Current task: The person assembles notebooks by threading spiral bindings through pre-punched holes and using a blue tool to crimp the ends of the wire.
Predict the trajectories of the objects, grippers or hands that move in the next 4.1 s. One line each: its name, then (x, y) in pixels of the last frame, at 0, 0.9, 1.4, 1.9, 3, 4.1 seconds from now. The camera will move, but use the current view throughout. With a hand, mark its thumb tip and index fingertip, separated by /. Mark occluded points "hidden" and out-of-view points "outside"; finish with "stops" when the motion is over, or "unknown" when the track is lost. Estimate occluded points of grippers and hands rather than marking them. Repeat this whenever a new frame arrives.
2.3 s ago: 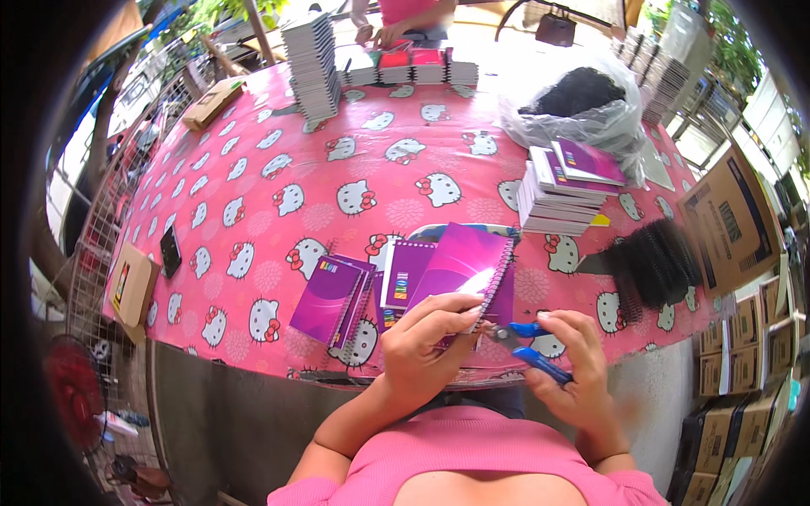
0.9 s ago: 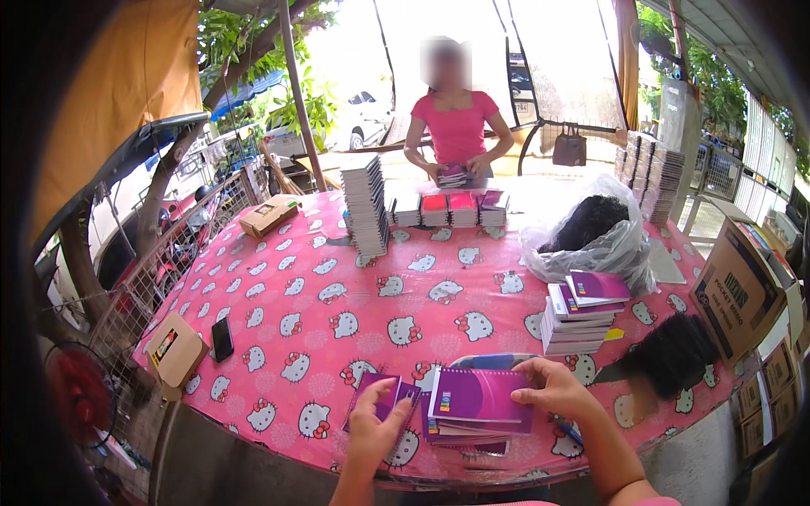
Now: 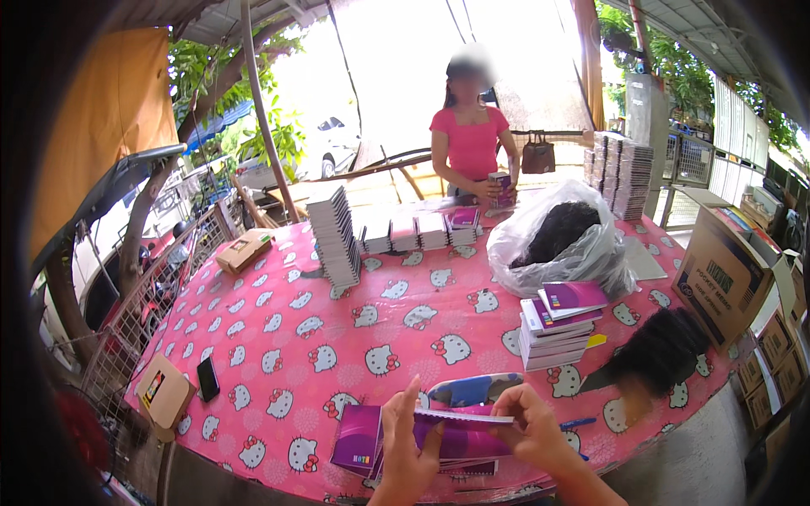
purple notebook: (463, 433) (475, 431) (476, 425) (475, 416) (473, 413) (461, 419)
black spiral coil: hidden hidden (624, 370) (544, 413) (539, 413) (556, 411)
left hand: (435, 430)/(403, 386) (481, 426)/(479, 413) (484, 423)/(477, 412) (490, 424)/(481, 409) stops
right hand: (490, 428)/(499, 405) (620, 379)/(630, 371) (616, 372)/(625, 363) (537, 420)/(532, 401) (517, 420)/(519, 406) (493, 384)/(493, 368)

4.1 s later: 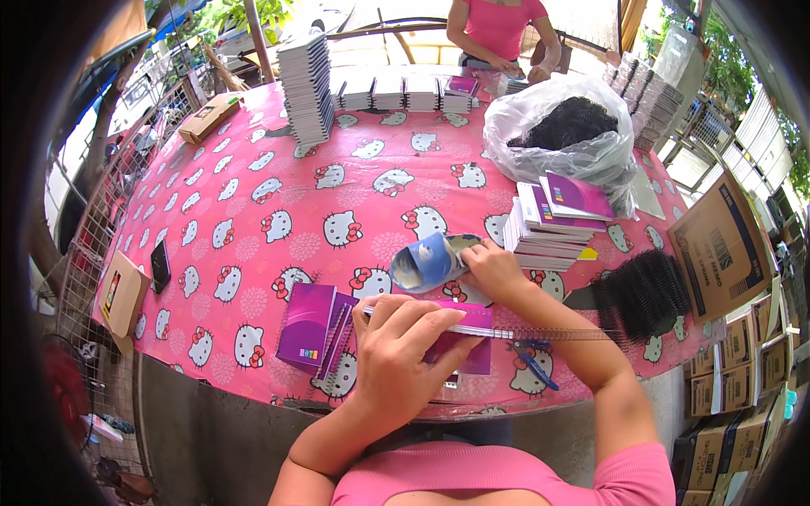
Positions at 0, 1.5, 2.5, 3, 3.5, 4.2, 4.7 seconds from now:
blue slide sandal: (435, 261) (506, 244) (422, 228) (422, 228) (422, 228) (424, 227) (471, 272)
purple notebook: (437, 334) (446, 295) (480, 252) (454, 329) (443, 337) (449, 333) (441, 328)
black spiral coil: (551, 334) hidden (492, 234) (476, 313) (461, 327) (507, 318) (482, 313)
left hand: (472, 339)/(457, 314) (432, 295)/(430, 285) (426, 287)/(383, 230) (448, 334)/(434, 300) (448, 336)/(431, 318) (442, 329)/(415, 297) (443, 320)/(422, 304)
right hand: (464, 273)/(468, 255) (509, 266)/(505, 236) (523, 254)/(518, 244) (490, 335)/(497, 304) (464, 332)/(472, 321) (450, 243)/(459, 228) (511, 267)/(504, 239)

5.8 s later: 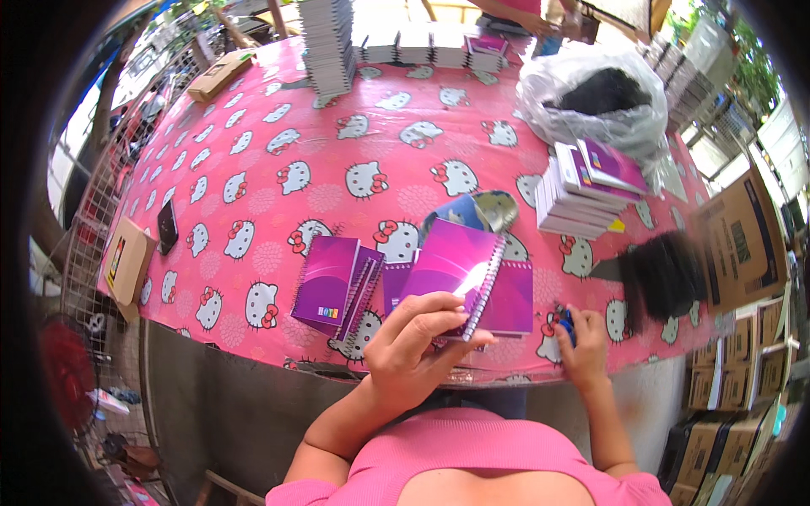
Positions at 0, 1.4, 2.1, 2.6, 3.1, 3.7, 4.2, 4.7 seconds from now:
blue-handled pliers: (564, 324) (574, 306) (568, 305) (575, 310) stops
purple notebook: (452, 277) (300, 274) (300, 274) (300, 274) (322, 278) (331, 281) stops
purple notebook: (500, 304) (500, 304) (500, 304) (500, 304) (477, 297) (568, 291) (583, 289) (566, 291)
black spiral coil: (485, 286) hidden (322, 279) (322, 279) (342, 285) hidden hidden hidden
black spiral coil: hidden hidden hidden hidden hidden hidden (606, 270) (579, 293)
left hand: (478, 330)/(466, 314) (364, 271)/(373, 236) unknown
right hand: (551, 338)/(571, 307) (565, 316)/(584, 300) (559, 316)/(579, 299) (555, 300)/(566, 274) (509, 296)/(523, 272) (583, 274)/(606, 260) (597, 272)/(601, 253) (561, 288)/(566, 272)

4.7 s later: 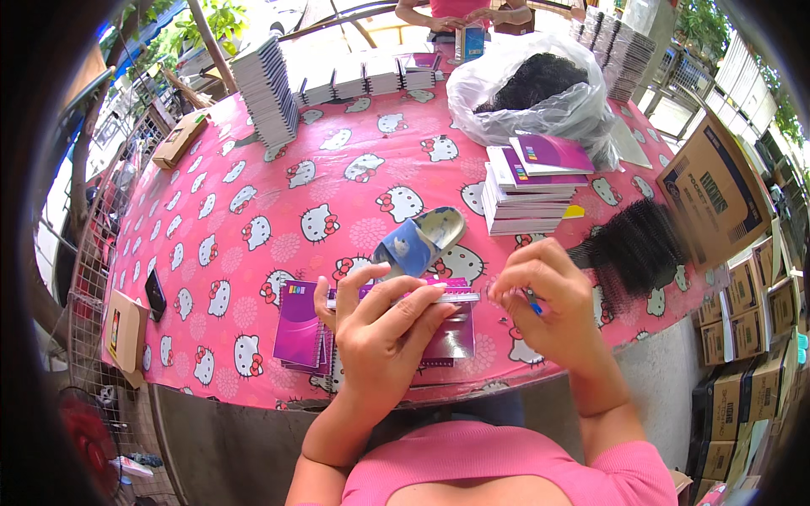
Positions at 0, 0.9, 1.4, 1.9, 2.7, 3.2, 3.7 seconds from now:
blue slide sandal: (419, 243) (419, 243) (551, 254) (477, 230) (452, 235) (434, 250) (434, 250)
purple notebook: (420, 316) (410, 329) (413, 317) (399, 322) (412, 310) (387, 300) (399, 329)
black spiral coil: (519, 295) (516, 312) (520, 312) (492, 307) (459, 289) (434, 296) (400, 311)
left hand: (443, 309)/(433, 291) (441, 321)/(433, 299) (457, 312)/(436, 299) (424, 303)/(396, 279) (387, 302)/(371, 267) (401, 336)/(390, 329) (398, 328)/(380, 301)
right hand: (501, 294)/(499, 277) (472, 255)/(455, 224) (524, 236)/(505, 206) (486, 241)/(479, 210) (460, 249)/(445, 209) (507, 279)/(514, 257) (422, 315)/(419, 299)

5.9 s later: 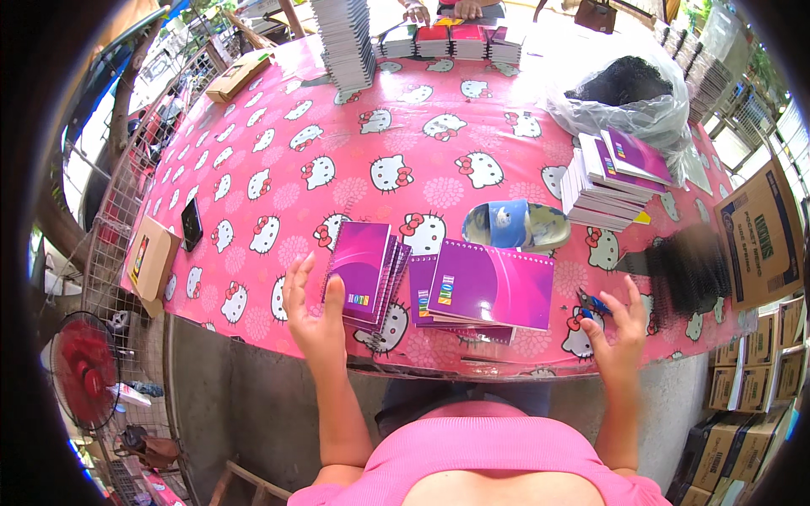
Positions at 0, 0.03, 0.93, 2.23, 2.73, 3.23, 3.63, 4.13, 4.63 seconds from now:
purple notebook: (491, 283) (491, 283) (540, 270) (499, 279) (504, 268) (500, 263) (510, 275) (492, 278) (490, 287)
left hand: (333, 276)/(313, 264) (322, 304)/(312, 269) (429, 308)/(345, 236) (476, 458)/(505, 443) (477, 286)/(458, 228) (533, 283)/(526, 231) (540, 291)/(542, 281) (536, 286)/(532, 276) (530, 295)/(534, 275)
right hand: (589, 317)/(609, 295) (584, 317)/(604, 294) (566, 290)/(582, 274) (525, 287)/(541, 270) (513, 291)/(535, 272) (514, 292)/(531, 269) (624, 267)/(635, 257) (571, 293)/(572, 262) (568, 302)/(562, 279)

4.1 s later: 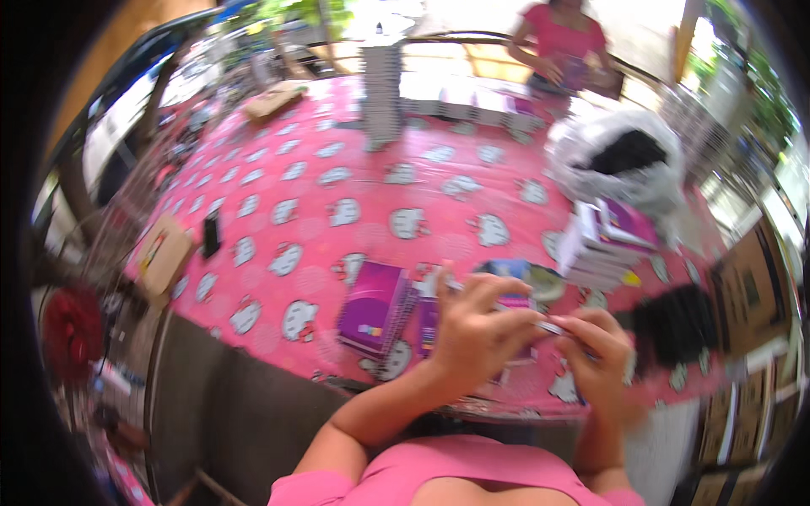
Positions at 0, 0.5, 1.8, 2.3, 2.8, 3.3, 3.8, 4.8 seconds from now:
blue slide sandal: (516, 280) (516, 280) (616, 304) (562, 283) (597, 281) (506, 263) (502, 274) (502, 274)
purple notebook: (500, 323) (505, 330) (505, 327) (500, 327) (511, 332) (513, 310) (503, 325) (493, 339)
black spiral coil: (576, 335) (581, 342) (604, 356) (587, 337) (561, 325) (539, 292) (526, 306) (504, 327)
left hand: (538, 329)/(535, 321) (532, 337)/(538, 320) (531, 339)/(520, 321) (514, 329)/(503, 307) (481, 315)/(469, 287) (482, 309)/(476, 279) (487, 318)/(487, 307) (487, 340)/(486, 325)
right hand: (567, 340)/(570, 313) (564, 345)/(560, 325) (602, 302)/(597, 274) (568, 305)/(571, 275) (546, 294)/(550, 268) (549, 282)/(546, 261) (488, 372)/(534, 287) (507, 339)/(515, 317)

